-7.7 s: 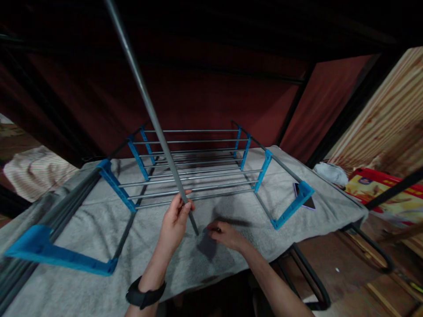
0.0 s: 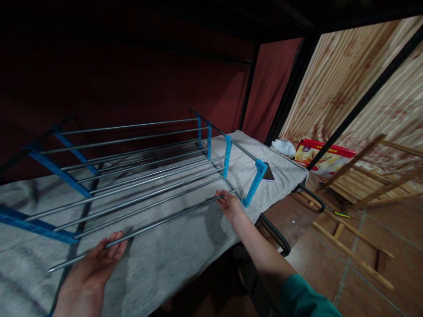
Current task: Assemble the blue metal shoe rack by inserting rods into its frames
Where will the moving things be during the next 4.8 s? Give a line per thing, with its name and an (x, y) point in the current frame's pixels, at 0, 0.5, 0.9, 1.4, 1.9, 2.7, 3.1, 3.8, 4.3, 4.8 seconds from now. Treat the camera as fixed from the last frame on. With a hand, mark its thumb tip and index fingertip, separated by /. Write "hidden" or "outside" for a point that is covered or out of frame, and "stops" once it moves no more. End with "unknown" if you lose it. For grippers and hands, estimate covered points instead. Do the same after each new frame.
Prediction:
long gray metal rod: (170, 217) (177, 212) (175, 212) (175, 212) (170, 212) (172, 211) (175, 208) (165, 216) stops
left hand: (110, 244)/(108, 237) (135, 233)/(129, 232) (134, 230)/(131, 231) (142, 231)/(138, 228) (139, 228)/(137, 228) (140, 225)/(139, 226) (144, 226)/(141, 224) (123, 235)/(120, 238) (117, 238)/(115, 236) unknown
right hand: (223, 192)/(224, 192) (215, 195)/(218, 194) (213, 195)/(216, 194) (213, 193)/(215, 195) (210, 194)/(214, 195) (214, 191)/(217, 194) (211, 194)/(215, 193) (222, 189)/(221, 190) (232, 187)/(230, 188) (238, 188)/(233, 188)

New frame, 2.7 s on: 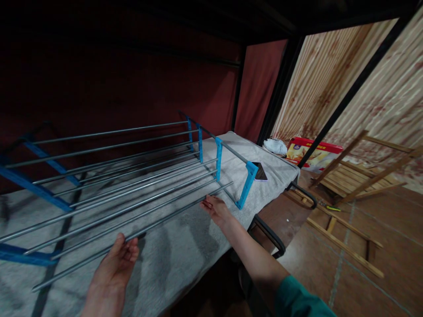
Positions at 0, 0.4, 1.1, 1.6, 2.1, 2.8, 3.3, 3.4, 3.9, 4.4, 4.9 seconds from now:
long gray metal rod: (162, 220) (166, 217) (155, 227) (150, 228) (153, 228) (153, 234) (156, 230) (156, 231) (169, 226) (164, 228) (161, 226)
left hand: (127, 239)/(126, 240) (132, 239)/(128, 237) (107, 251)/(104, 255) (101, 255)/(98, 254) unknown
right hand: (206, 195)/(210, 199) (204, 199)/(208, 197) (215, 193)/(214, 194) (225, 190)/(223, 192) (231, 191)/(226, 191) (230, 191)/(227, 192) (224, 192)/(223, 192) (221, 193)/(221, 194) (206, 204)/(207, 203) (201, 207)/(204, 206) (204, 202)/(206, 203)

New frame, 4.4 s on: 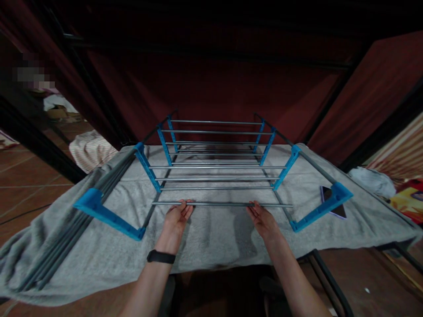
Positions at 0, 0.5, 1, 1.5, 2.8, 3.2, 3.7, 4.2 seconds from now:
left hand: (186, 205)/(183, 203) (169, 203)/(170, 200) unknown
right hand: (254, 204)/(257, 204) (258, 201)/(260, 202) (278, 199)/(277, 200) (270, 198)/(275, 200) (258, 200)/(261, 201) (258, 200)/(261, 202) (261, 199)/(264, 203) (256, 200)/(260, 202)

